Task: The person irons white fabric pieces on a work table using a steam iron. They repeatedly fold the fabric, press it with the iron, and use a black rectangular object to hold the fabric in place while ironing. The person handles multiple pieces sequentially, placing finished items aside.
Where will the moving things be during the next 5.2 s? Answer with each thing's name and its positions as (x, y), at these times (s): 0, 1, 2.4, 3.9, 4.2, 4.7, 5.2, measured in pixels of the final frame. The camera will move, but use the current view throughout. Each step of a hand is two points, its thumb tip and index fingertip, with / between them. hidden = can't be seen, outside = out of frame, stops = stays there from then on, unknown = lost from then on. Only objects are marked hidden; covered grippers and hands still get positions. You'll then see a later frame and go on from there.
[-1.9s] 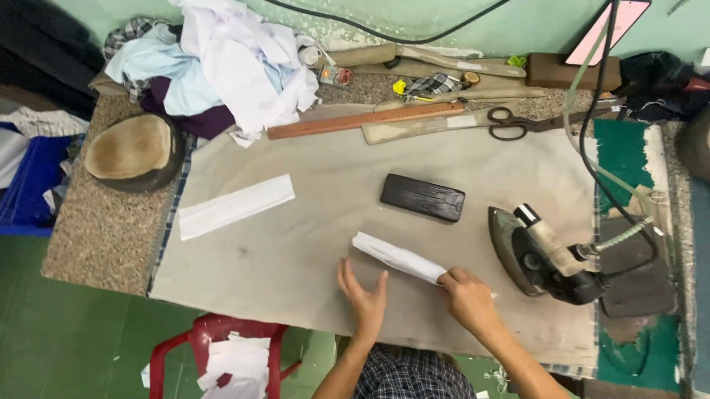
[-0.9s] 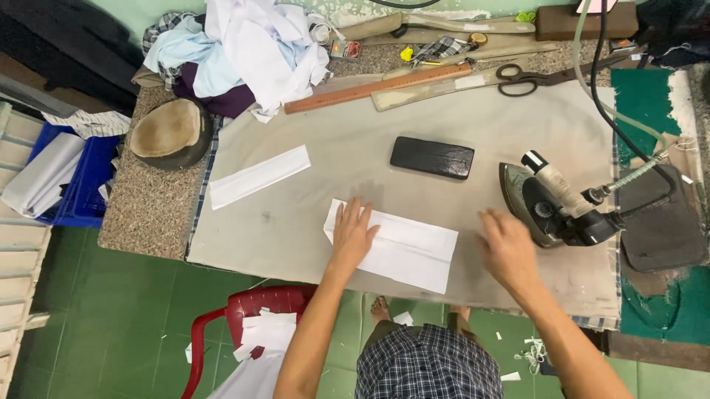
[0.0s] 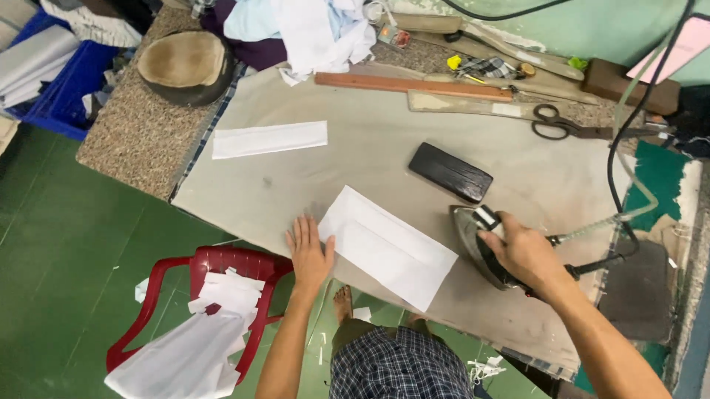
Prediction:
steam iron: (501, 250) (393, 214) (502, 270) (521, 233) (524, 238) (499, 263) (507, 278)
left hand: (335, 238)/(316, 217) (310, 233)/(289, 215) (392, 226)/(395, 209) (435, 274)/(441, 258) (442, 278)/(441, 260) (443, 279)/(443, 261) (434, 263)/(437, 249)
right hand: (480, 235)/(496, 218) (368, 204)/(388, 198) (504, 280)/(495, 251) (502, 242)/(510, 223) (509, 217)/(518, 208) (469, 253)/(491, 247) (488, 291)/(490, 268)

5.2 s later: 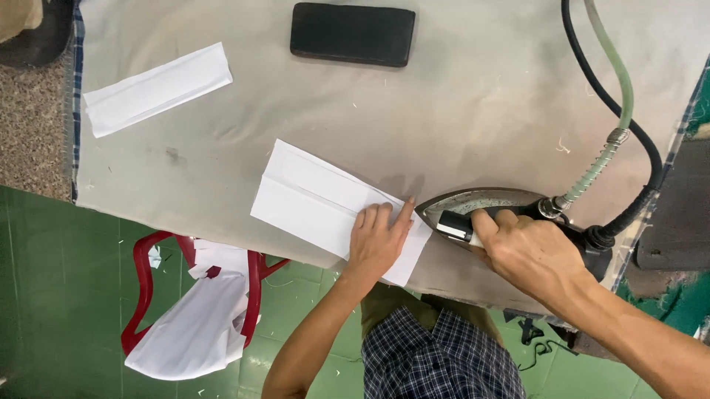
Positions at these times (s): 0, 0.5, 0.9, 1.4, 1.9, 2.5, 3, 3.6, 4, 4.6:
steam iron: (510, 234) (492, 212) (490, 215) (469, 204) (470, 205) (446, 196) (421, 186) (399, 175) (393, 176) (380, 166)
left hand: (411, 222)/(413, 203) (411, 237)/(408, 210) (389, 211)/(393, 191) (389, 226)/(383, 202) (370, 204)/(367, 181) (346, 191)/(344, 169) (341, 200)/(332, 182) (330, 195)/(320, 175) (316, 182)/(308, 159) (308, 178)/(298, 154)
right hand: (485, 252)/(487, 221) (458, 224)/(469, 198) (458, 236)/(459, 205) (430, 212)/(451, 196) (433, 220)/(451, 201) (413, 217)/(428, 193) (385, 199)/(405, 177) (365, 187)/(386, 169) (356, 187)/(380, 167) (350, 176)/(367, 159)

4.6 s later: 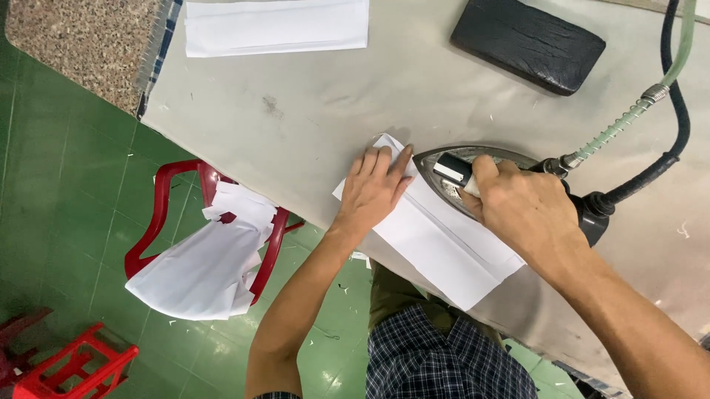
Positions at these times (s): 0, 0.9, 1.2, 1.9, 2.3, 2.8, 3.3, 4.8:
steam iron: (510, 194) (499, 184) (491, 171) (473, 155) (469, 155) (468, 153) (462, 158) (467, 148)
black rectangular block: (528, 44) (528, 44) (528, 44) (528, 44) (528, 44) (473, 54) (292, 138) (292, 142)
left hand: (410, 175)/(408, 147) (408, 190)/(404, 148) (405, 191)/(398, 147) (389, 183)/(373, 138) (467, 50)/(478, 0) (448, 87)/(482, 46) (306, 158)/(286, 127) (379, 174)/(364, 135)
right hand: (467, 191)/(495, 181) (447, 185)/(474, 163) (441, 170)/(475, 154) (418, 159)/(451, 143) (410, 160)/(433, 142) (405, 161)/(426, 136) (497, 190)/(474, 157) (422, 154)/(451, 133)

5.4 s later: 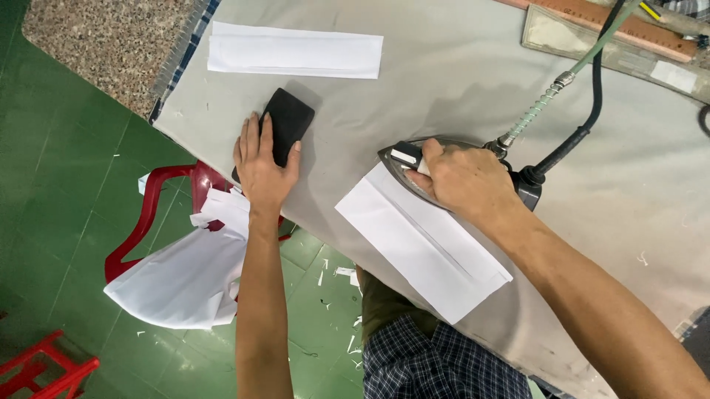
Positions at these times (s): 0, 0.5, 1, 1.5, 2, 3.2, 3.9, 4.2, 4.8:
wide white fabric piece: (423, 244) (423, 244) (423, 244) (423, 244) (423, 244) (423, 244) (422, 244) (420, 254) (332, 96)
narrow folded white fabric strip: (295, 51) (295, 51) (295, 51) (295, 51) (295, 51) (295, 51) (295, 51) (295, 51) (327, 47)
steam iron: (459, 174) (486, 198) (537, 248) (543, 254) (564, 289) outside outside stops
black rectangular block: (275, 135) (348, 152) (410, 168) (388, 142) (422, 172) outside (688, 300) stops
left hand: (298, 142)/(269, 115) (364, 172)/(356, 131) (416, 195)/(435, 157) (394, 167)/(404, 124) (416, 194)/(438, 158) (631, 337)/(670, 322) (431, 223)/(438, 197) (406, 218)/(404, 201) (308, 76)/(309, 30)
right hand: (414, 174)/(438, 159) (436, 199)/(458, 180) (481, 241)/(501, 228) (484, 244)/(507, 235) (499, 269)/(522, 265) outside (516, 290)/(534, 275) (431, 237)/(444, 212) (395, 127)/(406, 108)

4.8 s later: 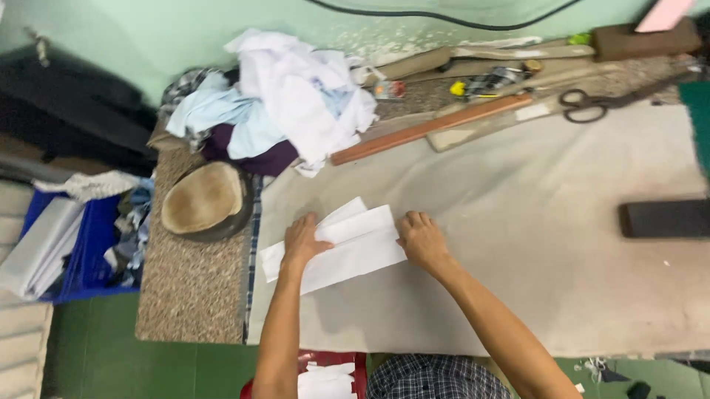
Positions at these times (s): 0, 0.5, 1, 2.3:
wide white fabric piece: (353, 247) (408, 258) (477, 254) hidden
narrow folded white fabric strip: (333, 222) (384, 226) (440, 264) hidden
large tailor's scissors: (616, 101) (616, 101) (621, 105) outside
left hand: (331, 245)/(317, 219) (401, 243)/(392, 240) (464, 272)/(448, 264) outside
right hand: (403, 238)/(402, 223) (564, 122)/(576, 112) (573, 107)/(610, 97) outside

